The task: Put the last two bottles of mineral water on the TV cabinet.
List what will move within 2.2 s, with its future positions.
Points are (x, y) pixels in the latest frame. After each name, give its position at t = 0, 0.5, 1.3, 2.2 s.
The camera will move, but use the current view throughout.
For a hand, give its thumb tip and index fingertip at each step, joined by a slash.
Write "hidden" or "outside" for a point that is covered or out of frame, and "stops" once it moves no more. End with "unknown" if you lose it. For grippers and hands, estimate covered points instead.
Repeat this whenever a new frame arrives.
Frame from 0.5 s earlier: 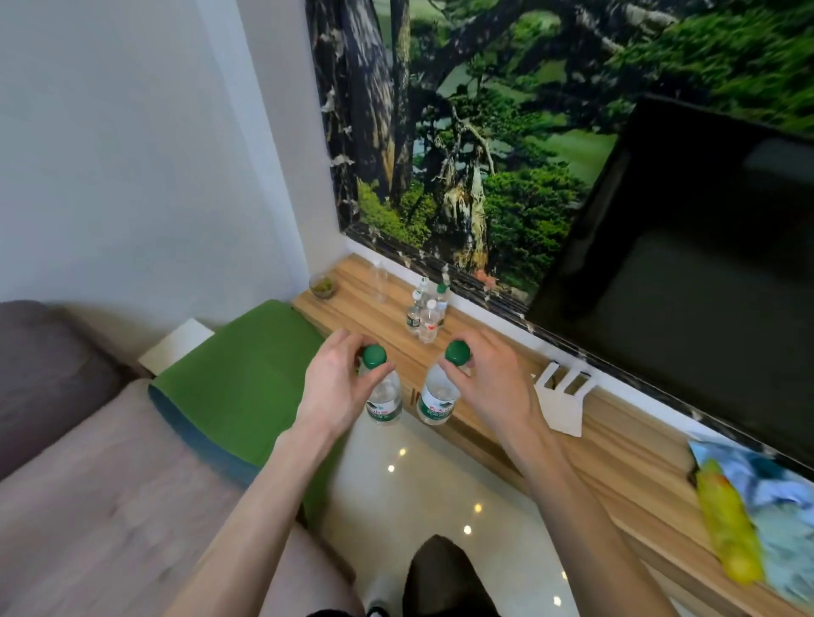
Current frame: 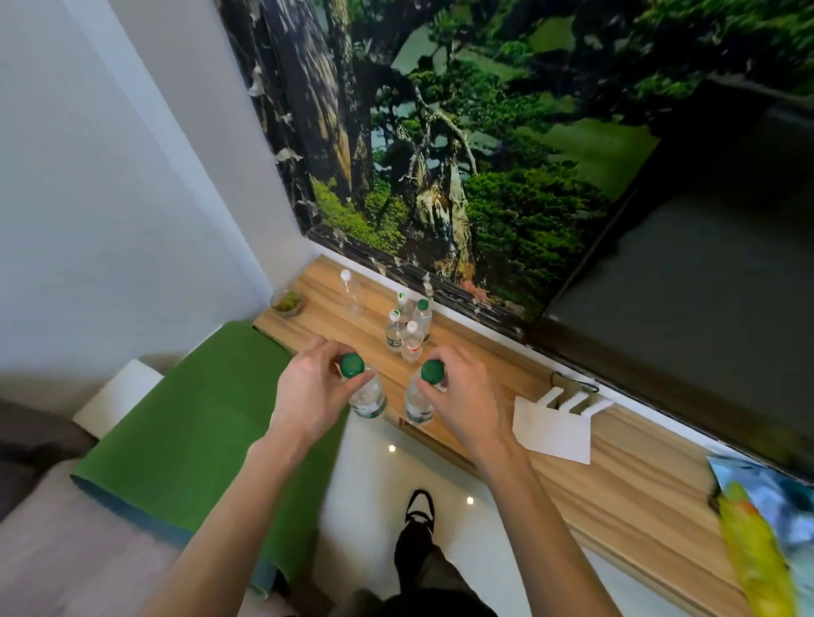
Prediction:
green-capped water bottle: (361, 387) (372, 324) (374, 325) (382, 334)
green-capped water bottle: (425, 393) (411, 324) (395, 333) (396, 340)
left hand: (371, 374)/(353, 357) (374, 324)/(368, 309) (376, 335)/(376, 321) (383, 341)/(387, 327)
right hand: (417, 380)/(427, 367) (406, 325)/(413, 311) (395, 344)/(399, 329) (394, 350)/(399, 330)

